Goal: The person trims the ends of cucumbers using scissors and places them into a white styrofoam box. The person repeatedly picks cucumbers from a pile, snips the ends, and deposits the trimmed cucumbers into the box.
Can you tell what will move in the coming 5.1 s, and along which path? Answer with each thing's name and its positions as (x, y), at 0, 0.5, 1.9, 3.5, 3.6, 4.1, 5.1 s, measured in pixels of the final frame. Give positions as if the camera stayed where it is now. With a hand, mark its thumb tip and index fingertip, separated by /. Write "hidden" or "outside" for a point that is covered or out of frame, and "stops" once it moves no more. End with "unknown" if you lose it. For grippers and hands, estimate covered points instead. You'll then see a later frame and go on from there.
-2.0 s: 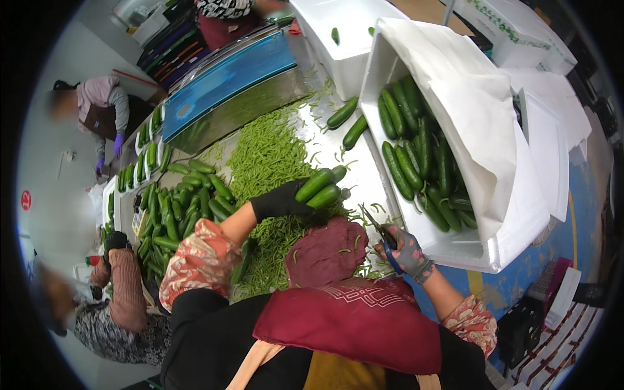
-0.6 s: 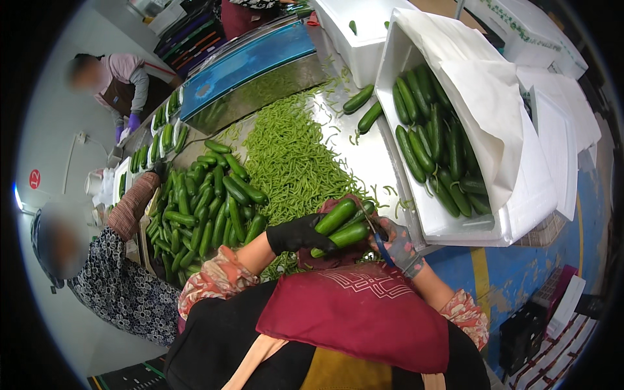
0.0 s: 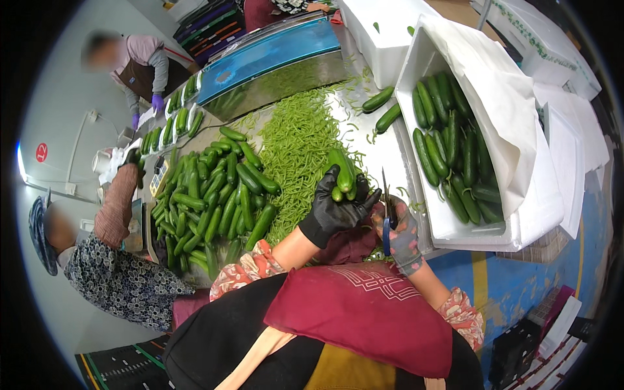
blue-handled scissors: (386, 216) (388, 225) (396, 219) (385, 226) (387, 233) (388, 236) (401, 233)
bunch of green cucumbers: (342, 175) (186, 168) hidden hidden hidden hidden hidden
pair of green cucumbers: hidden hidden (339, 125) (320, 183) (258, 170) hidden hidden
left hand: (334, 169)/(351, 167) (173, 170)/(181, 159) (337, 142)/(348, 126) (329, 188)/(318, 165) (269, 174)/(256, 156) (301, 156)/(292, 122) (367, 183)/(369, 174)
right hand: (394, 212)/(378, 204) (396, 216)/(382, 214) (392, 226)/(392, 212) (389, 219)/(380, 218) (395, 220)/(382, 221) (384, 240)/(383, 225) (412, 221)/(396, 213)

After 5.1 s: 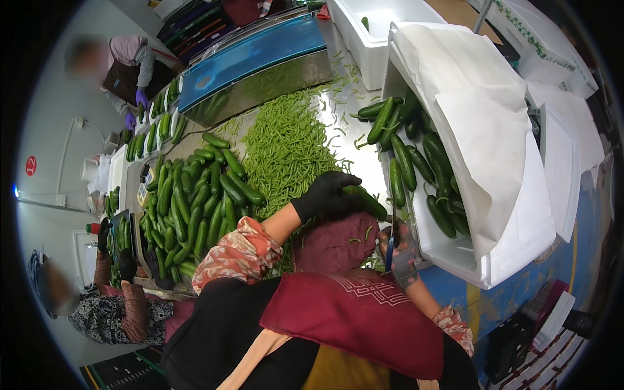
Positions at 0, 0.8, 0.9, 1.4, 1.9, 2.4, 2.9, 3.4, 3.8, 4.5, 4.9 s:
blue-handled scissors: (391, 241) (385, 227) (391, 229) (389, 233) (387, 234) (390, 233) (385, 232) stops
single green cucumber: (366, 202) (361, 223) (368, 220) (367, 225) (367, 224) (367, 224) (364, 225) (331, 58) (376, 13) stops
bunch of three green cucumbers: (382, 118) (382, 118) (382, 118) (382, 118) (382, 118) (382, 118) (382, 118) (382, 118) (382, 118) (391, 116) (368, 133)
left hand: (355, 193)/(357, 183) (351, 203)/(355, 187) (363, 204)/(364, 189) (355, 196)/(359, 192) (355, 209)/(359, 200) (357, 209)/(364, 200) (355, 213)/(362, 210) (321, 61)/(332, 49) (380, 127)/(373, 105) (385, 131)/(380, 98) (367, 128)/(368, 119)
right hand: (403, 229)/(386, 221) (391, 216)/(375, 232) (398, 218)/(381, 232) (395, 222)/(375, 233) (400, 221)/(375, 232) (400, 224)/(379, 240) (397, 224)/(370, 231) (390, 228)/(367, 237) (381, 251)/(380, 228) (377, 248)/(378, 227) (395, 233)/(374, 235)

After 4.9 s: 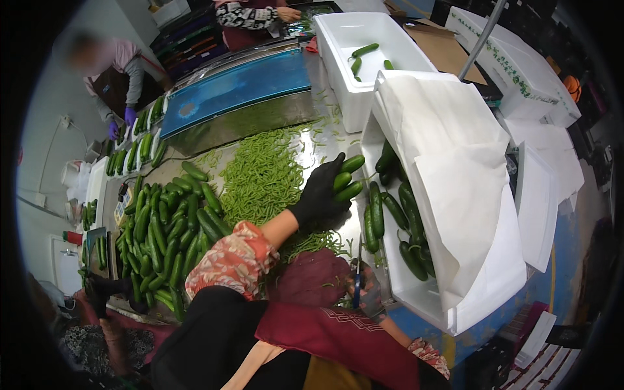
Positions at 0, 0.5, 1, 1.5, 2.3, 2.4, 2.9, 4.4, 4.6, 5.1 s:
blue-handled scissors: (358, 275) (357, 271) (355, 271) (351, 274) (357, 272) (356, 272) (345, 285) (350, 278) (359, 279) (358, 283)
bunch of three green cucumbers: (347, 177) (310, 218) (317, 238) (320, 242) (254, 222) (182, 200) hidden hidden hidden hidden
pair of green cucumbers: (373, 219) (373, 219) (373, 219) (373, 219) (373, 219) (373, 219) (373, 219) (341, 244) (330, 240) (285, 226)
left hand: (346, 174)/(348, 163) (285, 201)/(319, 193) (294, 217)/(321, 220) (300, 224)/(323, 226) (273, 236)/(237, 201) (194, 208)/(182, 195) (226, 187)/(214, 160) (336, 254)/(341, 235) (332, 252)/(333, 232) (292, 240)/(293, 220)
right hand: (368, 274)/(347, 275) (353, 275)/(364, 258) (352, 274)/(356, 258) (343, 279)/(353, 260) (353, 279)/(354, 261) (355, 281)/(356, 266) (343, 288)/(342, 270) (346, 284)/(351, 264) (352, 286)/(353, 268) (360, 284)/(356, 268)

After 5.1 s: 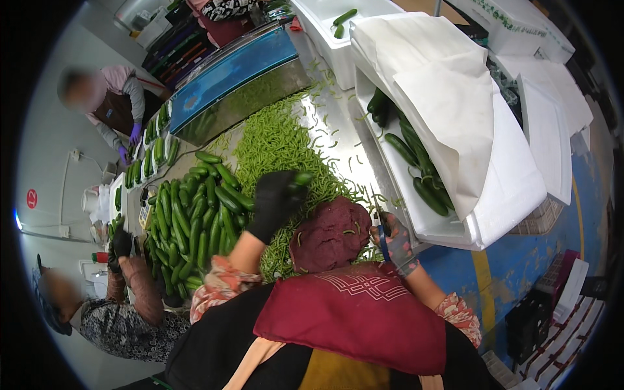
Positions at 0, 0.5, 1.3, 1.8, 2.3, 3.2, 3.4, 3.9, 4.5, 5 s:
blue-handled scissors: (381, 232) (376, 233) (372, 235) (374, 242) (371, 222) (380, 209) (363, 215) (361, 208) (372, 217) (375, 221)
bunch of three green cucumbers: (379, 106) (379, 106) (357, 130) (342, 146) (296, 159) (319, 188) (321, 186) (319, 183) (311, 181) (307, 201)
left hand: (305, 194)/(302, 173) (231, 135)/(221, 122) (379, 123)/(365, 113) (341, 165)/(348, 163) (277, 151)/(318, 145) (298, 169)/(326, 171) (300, 168)/(334, 167) (305, 171)/(334, 168) (328, 190)/(330, 173) (322, 224)/(291, 180)
right hand: (382, 231)/(376, 218) (378, 229)/(374, 225) (372, 241)/(375, 221) (369, 242)/(371, 229) (367, 231)/(372, 208) (378, 217)/(376, 202) (361, 226)/(366, 206) (366, 219)/(368, 195) (364, 225)/(370, 201) (372, 218)/(363, 206)

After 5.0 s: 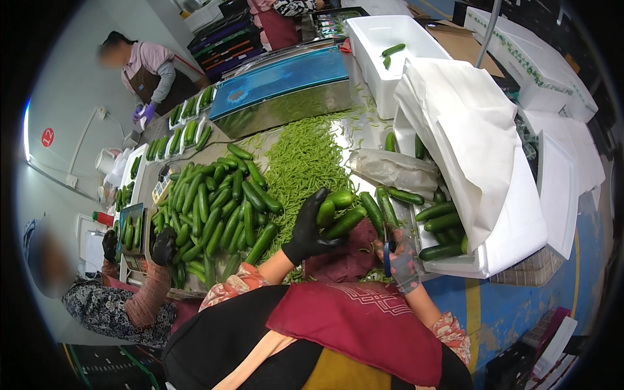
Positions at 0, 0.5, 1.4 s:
blue-handled scissors: (386, 246) (336, 236) (339, 242)
left hand: (341, 238)/(323, 191) (225, 178)/(202, 160) (376, 191)/(375, 171)
right hand: (387, 241)/(380, 229) (345, 253)/(341, 232) (519, 178)/(523, 161)

